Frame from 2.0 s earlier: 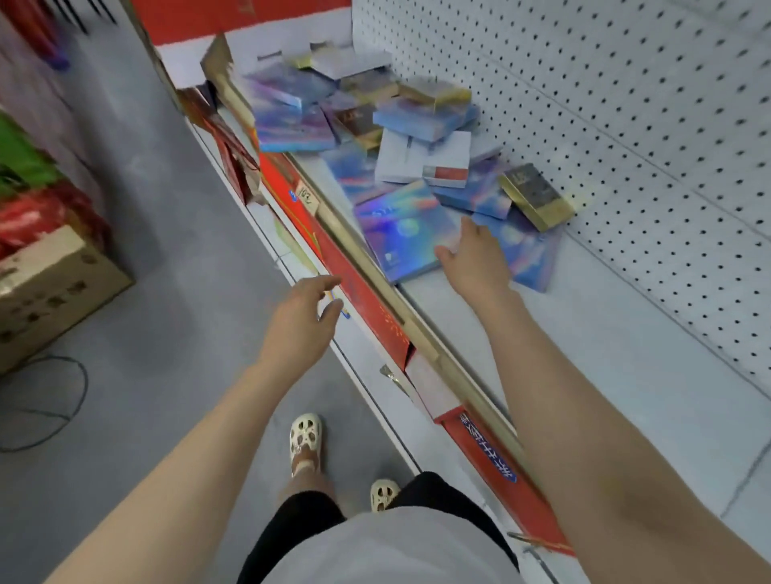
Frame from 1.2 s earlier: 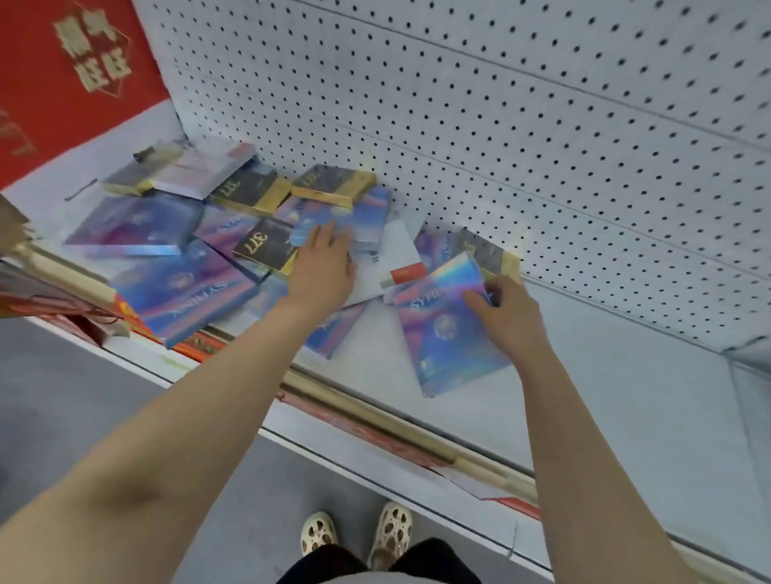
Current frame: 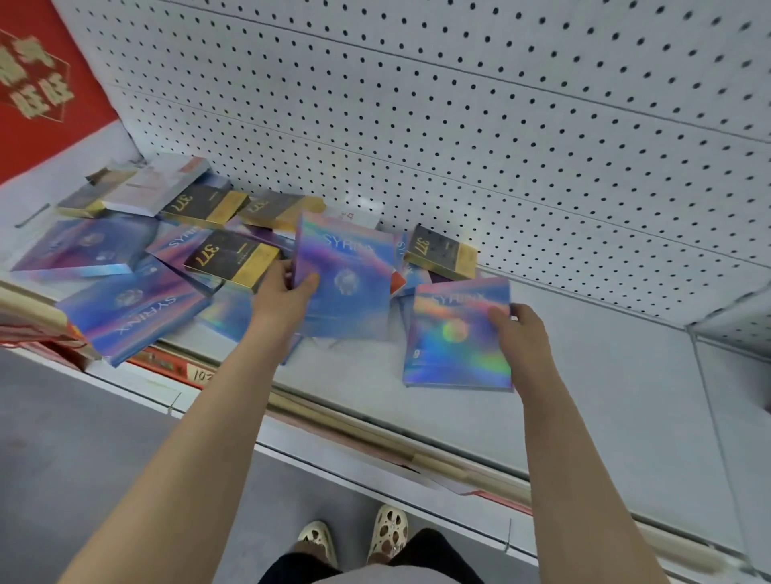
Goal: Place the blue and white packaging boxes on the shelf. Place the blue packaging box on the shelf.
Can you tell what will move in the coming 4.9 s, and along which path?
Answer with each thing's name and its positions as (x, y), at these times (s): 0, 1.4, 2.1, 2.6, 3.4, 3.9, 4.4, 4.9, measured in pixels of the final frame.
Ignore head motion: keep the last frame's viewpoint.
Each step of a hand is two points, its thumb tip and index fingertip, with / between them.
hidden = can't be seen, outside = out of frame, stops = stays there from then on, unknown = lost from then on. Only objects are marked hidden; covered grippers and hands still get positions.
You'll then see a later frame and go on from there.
blue holographic SYRINX box: (458, 334) outside outside outside outside outside outside outside
blue holographic SYRINX box: (345, 278) outside outside outside outside outside outside outside
left hand: (314, 276)/(305, 269) outside outside outside outside outside outside outside
right hand: (489, 310)/(493, 312) outside outside outside outside outside outside outside

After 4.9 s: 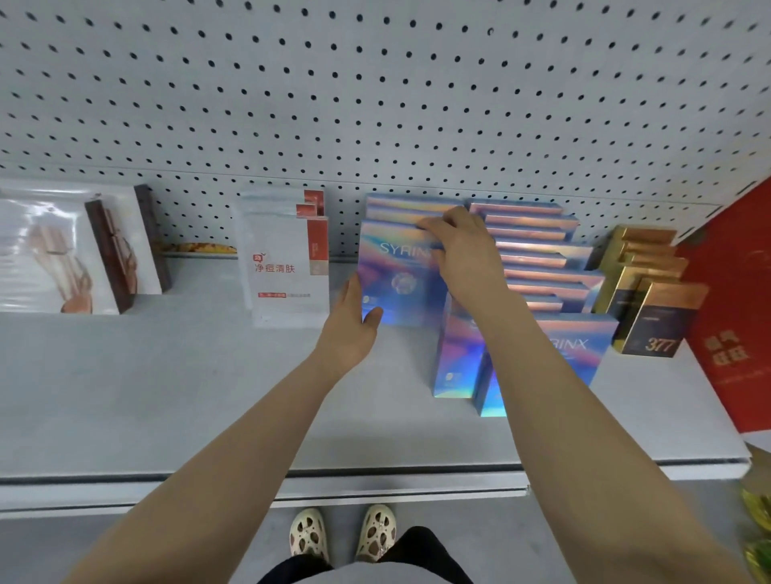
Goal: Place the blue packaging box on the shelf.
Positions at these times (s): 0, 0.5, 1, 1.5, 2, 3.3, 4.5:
left hand: (376, 307)/(361, 269) (337, 325)/(339, 297) outside outside outside outside outside
right hand: (448, 256)/(426, 228) (413, 275)/(401, 246) (138, 464)/(136, 439) outside outside outside outside

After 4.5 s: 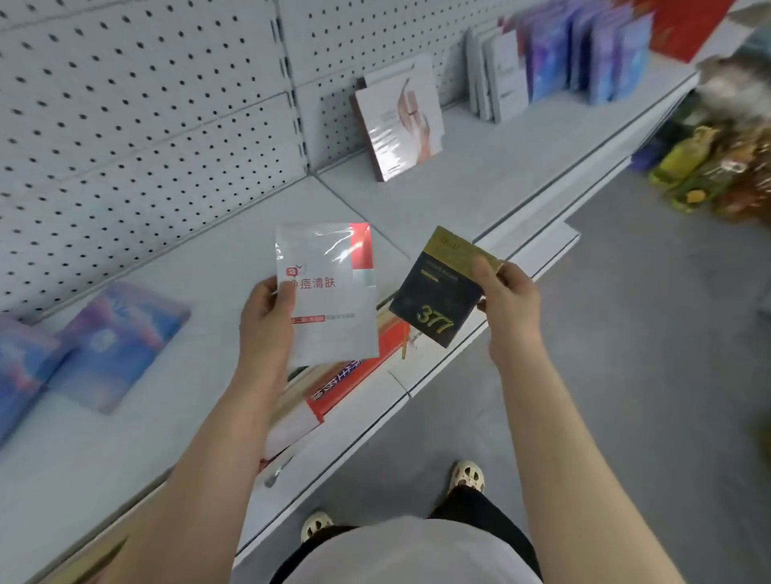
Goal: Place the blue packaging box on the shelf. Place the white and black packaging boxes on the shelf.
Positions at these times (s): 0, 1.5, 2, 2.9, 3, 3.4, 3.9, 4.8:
white box with red corner: (326, 293) (653, 41) (667, 26) (629, 57) (606, 69) (520, 83) (498, 83) (511, 73)
black and gold 377 box: (443, 287) (704, 47) (654, 30) (681, 9) (681, 9) hidden hidden hidden
left hand: (287, 282)/(293, 280) (632, 37)/(631, 39) (650, 30)/(651, 28) (621, 61)/(610, 65) (593, 73)/(586, 73) (522, 103)/(493, 90) (501, 102)/(475, 88) (522, 107)/(501, 101)
right hand: (480, 260)/(474, 271) (738, 19)/(737, 18) (663, 16)/(653, 6) (626, 27)/(612, 24) (604, 38)/(594, 37) (527, 52)/(518, 45) (506, 62)/(491, 30) (543, 60)/(532, 36)

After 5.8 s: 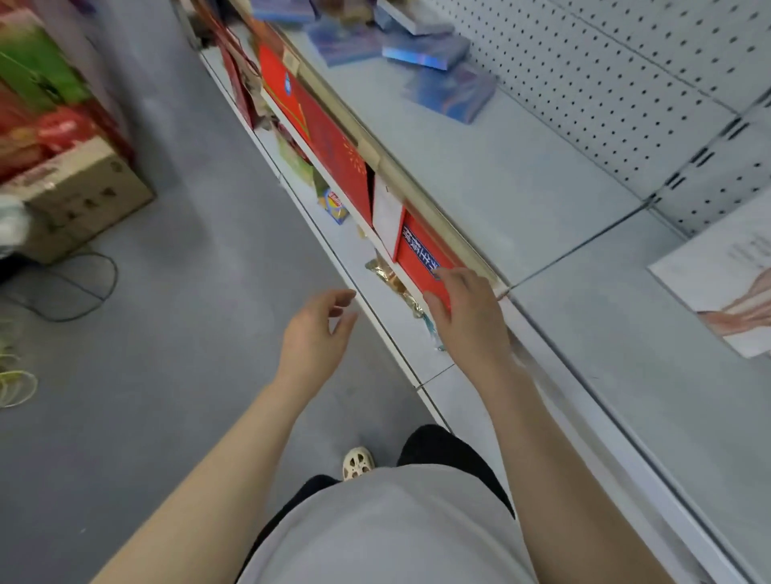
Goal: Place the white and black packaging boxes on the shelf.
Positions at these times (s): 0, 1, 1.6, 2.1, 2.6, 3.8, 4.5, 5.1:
blue holographic SYRINX box: (453, 90) (432, 51) (431, 67) (437, 60) (429, 23) (506, 579) outside outside
blue holographic SYRINX box: (425, 49) (425, 49) (408, 56) (409, 78) (400, 63) (534, 403) outside outside
left hand: (350, 313)/(354, 296) (392, 40)/(392, 27) (387, 87)/(404, 69) (400, 71)/(414, 48) (396, 36)/(385, 47) (558, 342)/(536, 348) outside outside
right hand: (430, 294)/(439, 276) (408, 92)/(432, 98) (416, 106)/(468, 116) (439, 89)/(492, 84) (443, 66)/(447, 74) outside outside outside

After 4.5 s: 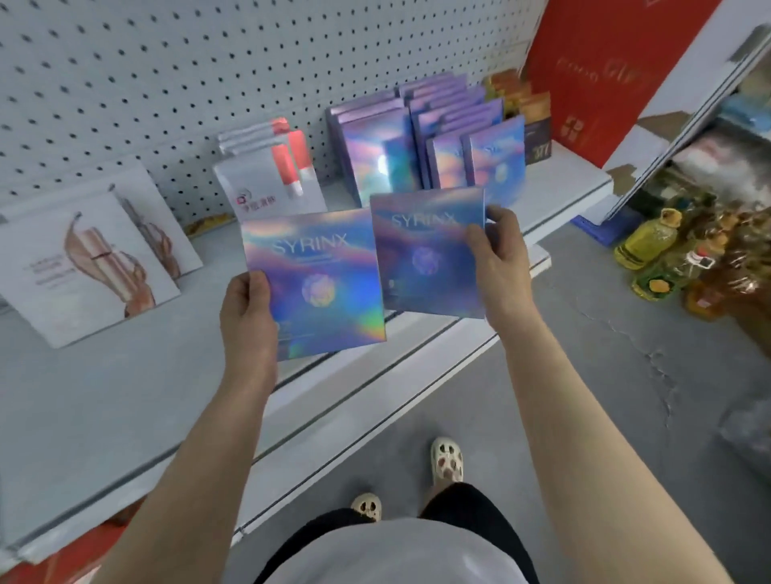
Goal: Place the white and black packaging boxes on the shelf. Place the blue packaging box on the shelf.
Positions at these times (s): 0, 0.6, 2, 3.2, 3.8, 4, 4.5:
blue holographic SYRINX box: (429, 254) (384, 170) hidden hidden hidden hidden hidden
blue holographic SYRINX box: (316, 284) (354, 232) (398, 160) (391, 186) hidden hidden hidden
left hand: (257, 272)/(270, 290) (295, 260)/(313, 270) (376, 202)/(354, 183) (214, 475)/(201, 454) outside outside unknown
right hand: (476, 228)/(476, 213) (400, 143)/(381, 125) (391, 150)/(377, 134) (295, 348)/(275, 337) outside outside outside

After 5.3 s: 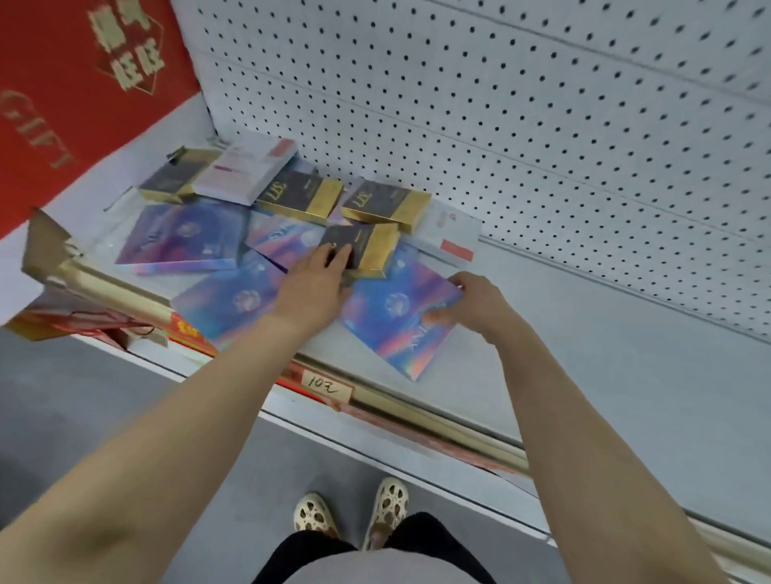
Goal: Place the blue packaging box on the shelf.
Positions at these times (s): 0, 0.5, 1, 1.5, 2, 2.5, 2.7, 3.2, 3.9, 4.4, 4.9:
blue holographic SYRINX box: (398, 309) (487, 272) (508, 270) (549, 350) outside outside outside outside outside outside outside
black and gold 377 box: (359, 249) (400, 260) (406, 258) (448, 308) (605, 505) outside outside outside outside outside outside
left hand: (349, 284)/(343, 244) (390, 285)/(385, 254) (399, 252)/(386, 244) (431, 295)/(433, 298) (598, 475)/(597, 473) outside outside outside outside outside outside
right hand: (425, 317)/(443, 292) (510, 280)/(529, 240) (541, 273)/(545, 264) (596, 382)/(616, 370) outside outside outside outside outside outside outside

